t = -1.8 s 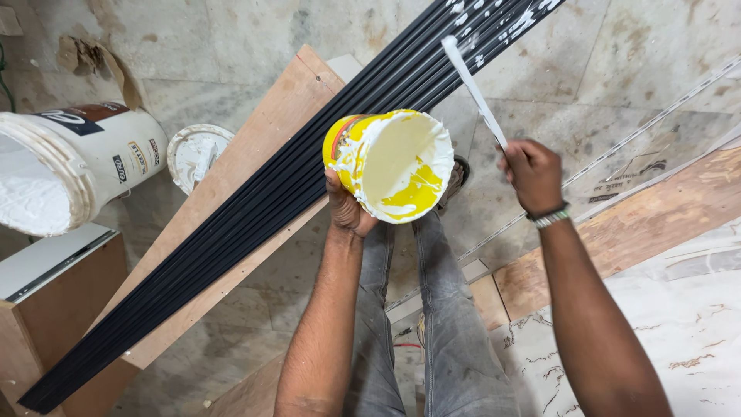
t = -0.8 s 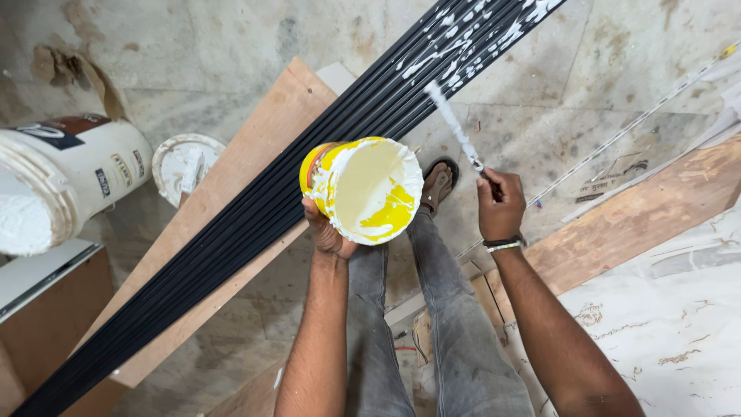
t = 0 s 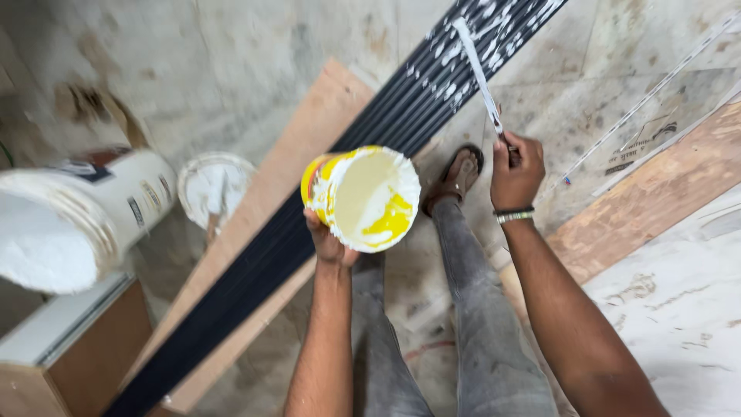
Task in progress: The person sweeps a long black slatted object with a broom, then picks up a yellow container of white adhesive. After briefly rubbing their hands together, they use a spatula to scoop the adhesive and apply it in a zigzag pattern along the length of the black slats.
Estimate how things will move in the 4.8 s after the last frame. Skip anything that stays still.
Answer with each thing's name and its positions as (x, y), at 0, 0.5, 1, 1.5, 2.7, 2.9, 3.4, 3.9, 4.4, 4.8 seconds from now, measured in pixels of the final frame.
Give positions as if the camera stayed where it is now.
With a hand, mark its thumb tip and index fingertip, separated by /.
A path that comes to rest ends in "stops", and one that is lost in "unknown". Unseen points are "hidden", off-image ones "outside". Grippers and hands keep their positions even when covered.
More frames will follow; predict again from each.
yellow adhesive container: (361, 197) (331, 200) (348, 211) (370, 214) (347, 232) (343, 234) (324, 255) (279, 282) (286, 272) (304, 288)
long thin spatula: (489, 102) (457, 243) (451, 253) (444, 235) (457, 160) (422, 194) (449, 136) (405, 181) (422, 319) (415, 327)
left hand: (309, 213)/(343, 169) (275, 208)/(316, 175) (287, 222)/(330, 182) (310, 232)/(350, 187) (297, 254)/(328, 209) (293, 258)/(325, 212) (270, 271)/(309, 226) (225, 298)/(269, 252) (233, 291)/(275, 245) (252, 309)/(291, 259)
right hand: (499, 143)/(506, 136) (470, 247)/(468, 229) (439, 258)/(437, 242) (467, 253)/(455, 246) (471, 184)/(472, 177) (436, 206)/(436, 192) (452, 169)/(456, 159) (409, 215)/(415, 208) (420, 320)/(418, 304) (385, 334)/(385, 319)

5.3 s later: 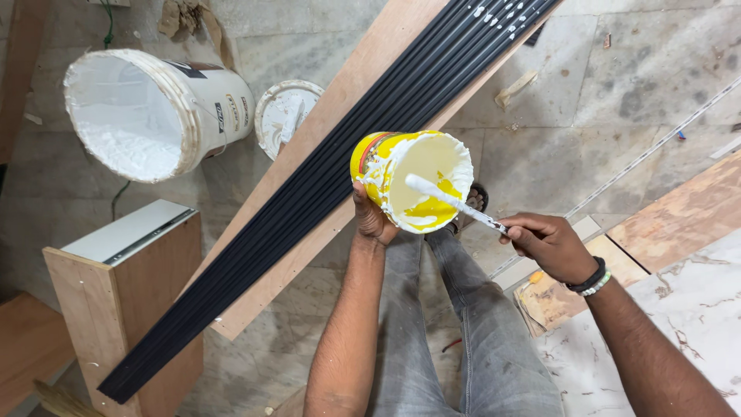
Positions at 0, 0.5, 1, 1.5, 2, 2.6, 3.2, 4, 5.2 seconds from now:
yellow adhesive container: (413, 180) (421, 185) (398, 200) (379, 210) (347, 226) (315, 227) (324, 228) (366, 212) (353, 225)
long thin spatula: (484, 218) (510, 215) (476, 108) (517, 61) (452, 134) (429, 252) (399, 260) (453, 239) (415, 173)
left hand: (356, 188)/(394, 155) (367, 197)/(404, 162) (348, 206)/(382, 173) (330, 218)/(367, 186) (299, 233)/(339, 201) (262, 238)/(309, 205) (270, 238)/(317, 207) (309, 226)/(353, 194) (302, 241)/(340, 206)
right hand: (509, 234)/(498, 226) (530, 222)/(513, 233) (497, 129)/(493, 125) (523, 103)/(527, 89) (459, 163)/(465, 152) (445, 262)/(445, 252) (401, 271)/(399, 257) (464, 244)/(457, 256) (438, 198)/(440, 188)

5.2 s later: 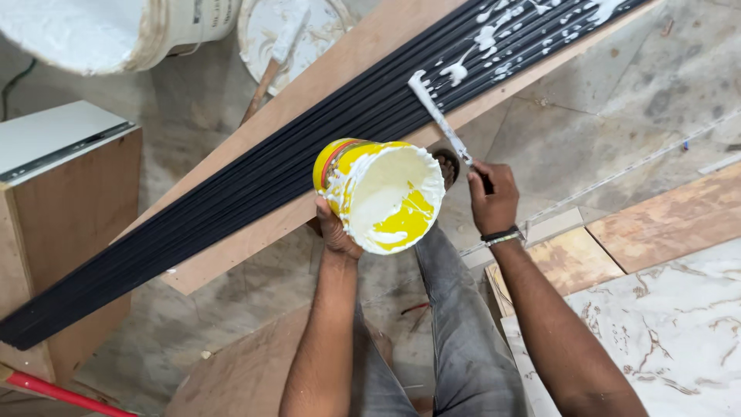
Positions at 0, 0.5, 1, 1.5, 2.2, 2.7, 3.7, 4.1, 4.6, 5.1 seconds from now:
yellow adhesive container: (380, 193) (315, 225) (247, 243) (244, 240) (306, 234) (335, 231) (354, 229) (294, 255) (195, 278) (192, 282)
long thin spatula: (454, 139) (429, 146) (487, 116) (511, 129) (586, 61) (597, 46) (477, 104) (412, 137) (379, 184) (306, 308)
left hand: (318, 206)/(361, 167) (250, 231)/(301, 192) (183, 251)/(242, 209) (180, 247)/(239, 209) (245, 238)/(299, 203) (277, 232)/(326, 194) (297, 231)/(341, 196) (234, 253)/(287, 222) (132, 283)/(196, 245) (129, 294)/(194, 255)
right hand: (476, 173)/(481, 162) (443, 182)/(448, 174) (489, 149)/(482, 149) (519, 141)/(504, 142) (571, 92)/(554, 101) (605, 67)/(586, 77) (485, 139)/(478, 147) (423, 174)/(423, 178) (366, 214)/(364, 214) (317, 328)/(319, 309)

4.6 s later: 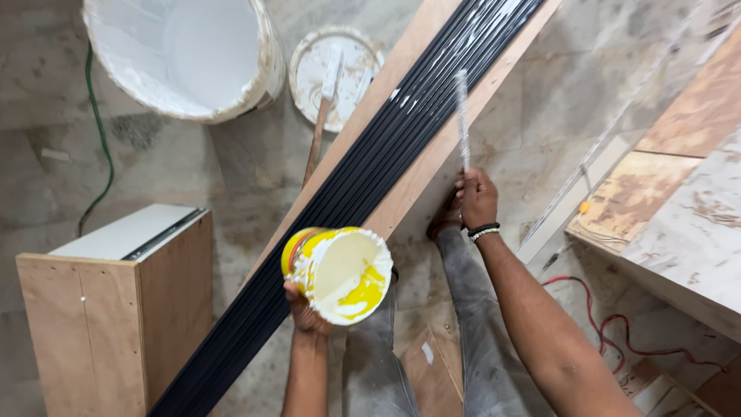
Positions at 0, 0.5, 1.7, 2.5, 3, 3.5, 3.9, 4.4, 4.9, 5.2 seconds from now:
yellow adhesive container: (338, 273) (339, 276) (417, 195) (400, 195) (388, 209) (376, 221) (354, 258) (345, 268) (355, 251) (370, 240)
long thin spatula: (464, 145) (477, 235) (488, 224) (476, 138) (518, 108) (468, 131) (489, 127) (505, 92) (527, 64) (490, 76)
left hand: (287, 286)/(324, 247) (285, 302)/(328, 255) (364, 217)/(392, 180) (351, 219)/(374, 182) (342, 230)/(364, 195) (329, 247)/(356, 209) (303, 273)/(336, 235) (295, 287)/(329, 246) (309, 271)/(341, 233) (325, 257)/(352, 221)
right hand: (462, 176)/(457, 182) (500, 247)/(492, 228) (521, 234)/(508, 244) (496, 157)/(484, 167) (518, 110)/(502, 126) (496, 155)/(491, 170) (495, 153)/(497, 133) (509, 131)/(497, 109) (525, 90)/(512, 66) (511, 109)/(506, 85)

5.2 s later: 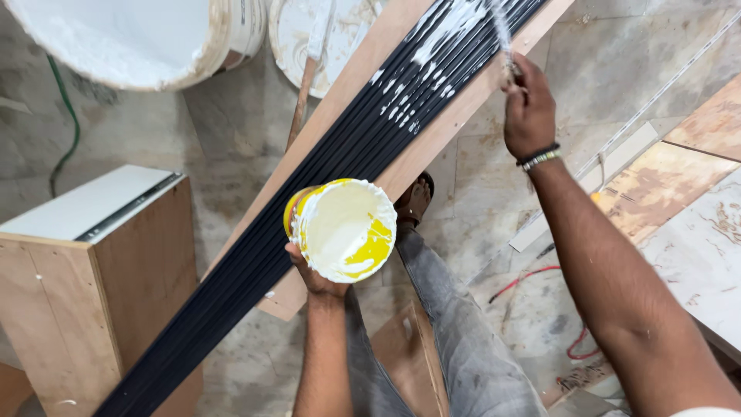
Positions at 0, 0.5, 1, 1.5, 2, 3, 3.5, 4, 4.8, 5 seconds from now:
yellow adhesive container: (342, 228) (345, 212) (337, 222) (297, 253) (237, 292) (279, 289) (304, 277) (313, 262) (304, 265) (292, 268)
long thin spatula: (505, 41) (441, 98) (426, 130) (405, 154) (351, 295) (351, 297) (380, 301) (406, 211) (424, 184) (398, 200)
left hand: (287, 249)/(326, 204) (294, 230)/(325, 190) (281, 239)/(318, 195) (240, 279)/(282, 226) (175, 317)/(226, 260) (216, 307)/(268, 257) (239, 295)/(290, 246) (250, 282)/(296, 236) (244, 281)/(288, 238) (232, 286)/(278, 241)
right hand: (524, 85)/(523, 54) (474, 149)/(463, 130) (448, 176)/(441, 152) (430, 198)/(423, 175) (372, 297)/(356, 288) (382, 312)/(370, 301) (397, 312)/(383, 317) (422, 236)/(409, 233) (433, 212)/(425, 217) (418, 229)/(412, 233)

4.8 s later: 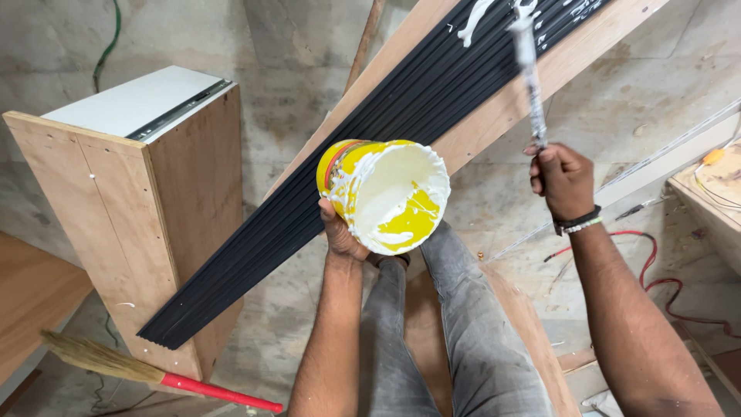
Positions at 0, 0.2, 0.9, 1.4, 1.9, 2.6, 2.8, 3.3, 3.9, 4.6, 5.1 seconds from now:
yellow adhesive container: (386, 195) (371, 196) (305, 241) (280, 254) (308, 244) (365, 213) (372, 211) (361, 216) (278, 255) (251, 275) (281, 367)
long thin spatula: (535, 110) (495, 129) (496, 102) (460, 149) (574, 120) (495, 68) (546, 36) (510, 96) (388, 279) (360, 301) (386, 340)
left hand: (322, 204)/(365, 162) (307, 209)/(354, 165) (247, 254)/(296, 210) (224, 266)/(274, 220) (250, 253)/(301, 213) (303, 225)/(348, 182) (312, 221)/(358, 178) (301, 228)/(346, 183) (221, 270)/(268, 222) (181, 284)/(235, 230) (198, 400)/(244, 326)
right hand: (543, 146)/(527, 152) (515, 166)/(504, 171) (502, 140)/(504, 136) (471, 187)/(476, 180) (561, 119)/(568, 107) (524, 101)/(525, 82) (543, 92)/(545, 75) (510, 150)/(517, 132) (400, 294)/(388, 279) (367, 311)/(364, 299) (411, 371)/(403, 357)

